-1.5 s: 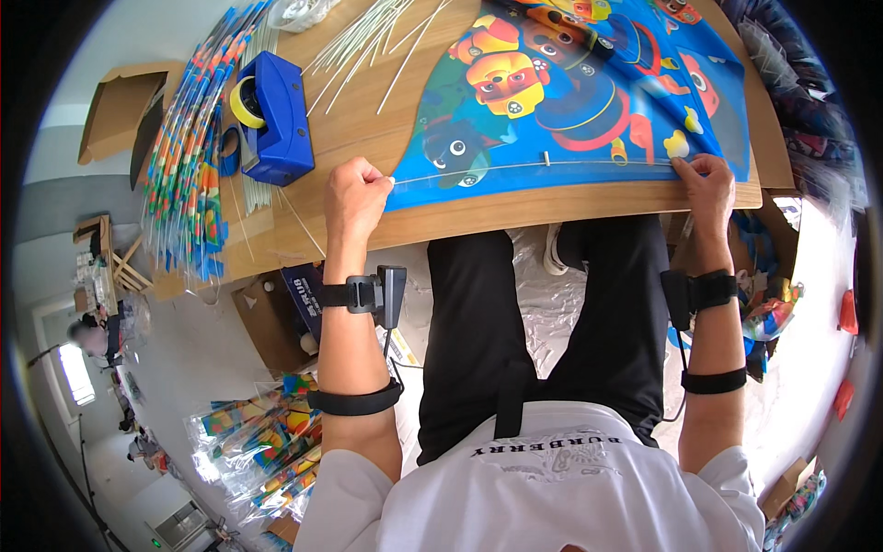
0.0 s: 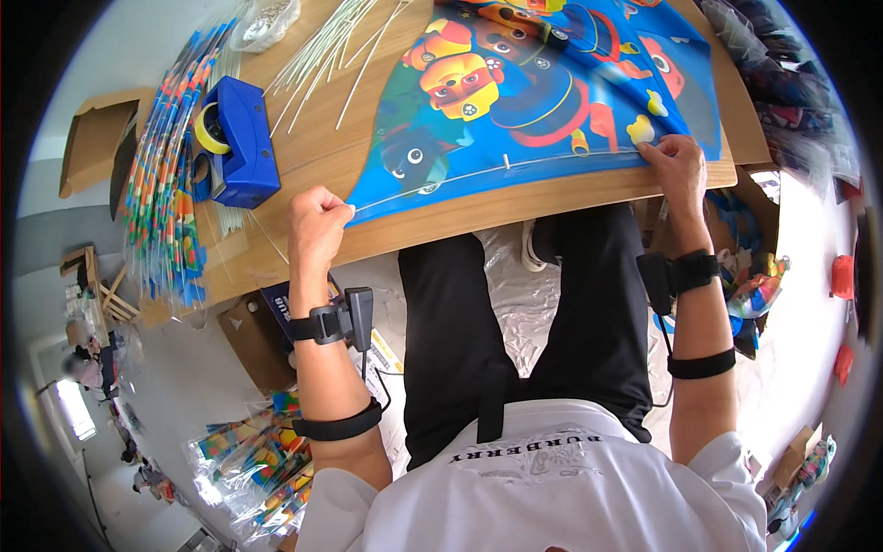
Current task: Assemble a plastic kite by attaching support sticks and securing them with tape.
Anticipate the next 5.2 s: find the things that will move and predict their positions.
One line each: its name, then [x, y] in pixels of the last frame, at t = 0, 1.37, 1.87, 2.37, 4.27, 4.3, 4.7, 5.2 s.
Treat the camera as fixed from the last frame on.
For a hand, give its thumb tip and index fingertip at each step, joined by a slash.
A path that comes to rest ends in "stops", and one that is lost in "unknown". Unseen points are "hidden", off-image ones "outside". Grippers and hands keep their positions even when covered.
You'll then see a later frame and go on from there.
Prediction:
right hand: [642, 147]/[659, 156] [572, 198]/[559, 163] [532, 203]/[518, 159] [534, 206]/[533, 164] [533, 205]/[520, 158] [532, 204]/[519, 159] [528, 198]/[515, 160] [496, 227]/[499, 159]

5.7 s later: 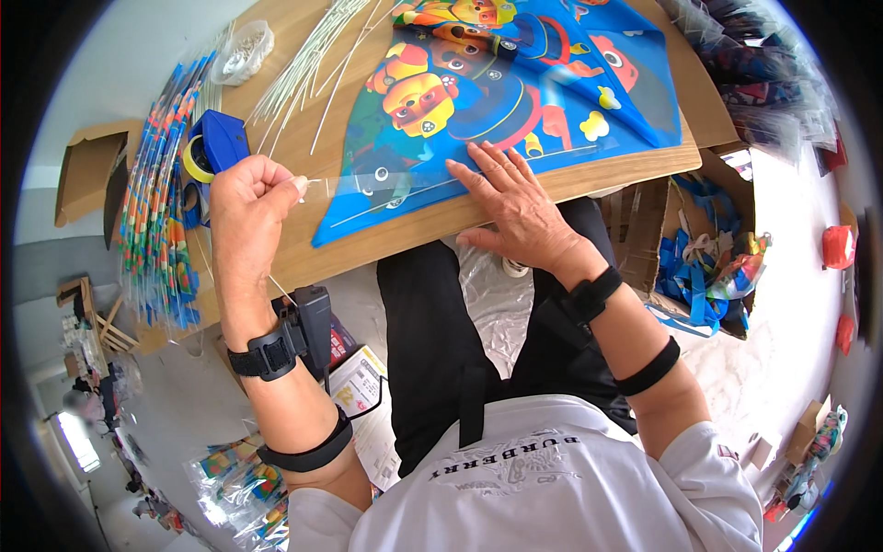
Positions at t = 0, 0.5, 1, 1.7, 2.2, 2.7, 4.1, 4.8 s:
long strip of clear tape: [439, 172] [444, 165] [478, 162] [616, 101] [649, 109] [656, 109] [669, 95] [711, 85]
left hand: [301, 178]/[294, 187] [307, 170]/[299, 178] [350, 127]/[338, 134] [658, 61]/[642, 53] [694, 81]/[684, 75] [700, 87]/[694, 81] [716, 62]/[712, 57] [767, 61]/[766, 59]
right hand: [465, 234]/[456, 164] [446, 284]/[426, 233] [409, 270]/[408, 197] [402, 273]/[401, 204] [403, 289]/[401, 211] [399, 287]/[394, 203] [425, 273]/[440, 179] unknown

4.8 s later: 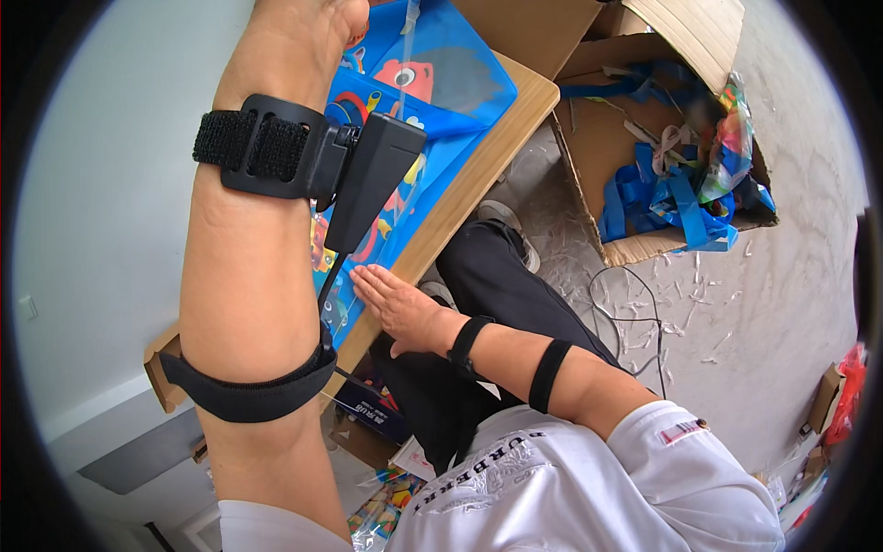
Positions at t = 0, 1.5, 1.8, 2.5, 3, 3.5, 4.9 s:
long strip of clear tape: [406, 62] [284, 242] [284, 264] [305, 269] [362, 256] [379, 255] [377, 259]
left hand: outside [133, 256]/[130, 265] [143, 280]/[143, 284] [202, 335]/[199, 336] [291, 335]/[290, 335] [311, 332]/[311, 334] [318, 335]/[318, 337]

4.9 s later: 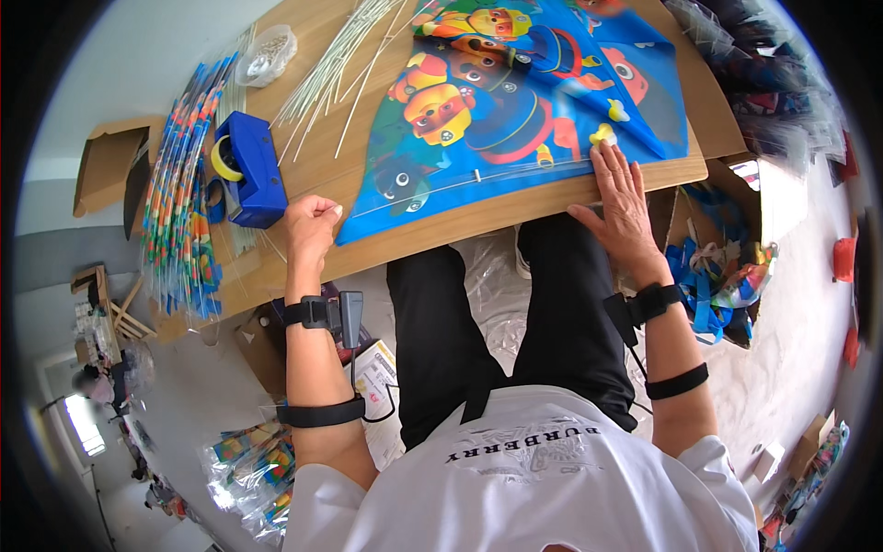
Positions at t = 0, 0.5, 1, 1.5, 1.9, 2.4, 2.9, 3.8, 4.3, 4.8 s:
left hand: [339, 208]/[336, 210] [349, 213]/[346, 218] [352, 211]/[349, 218] [344, 210]/[343, 221] [346, 221]/[344, 231] [341, 211]/[341, 220] [346, 212]/[344, 222] [339, 214]/[338, 218] [339, 216]/[339, 220] [345, 216]/[345, 222]

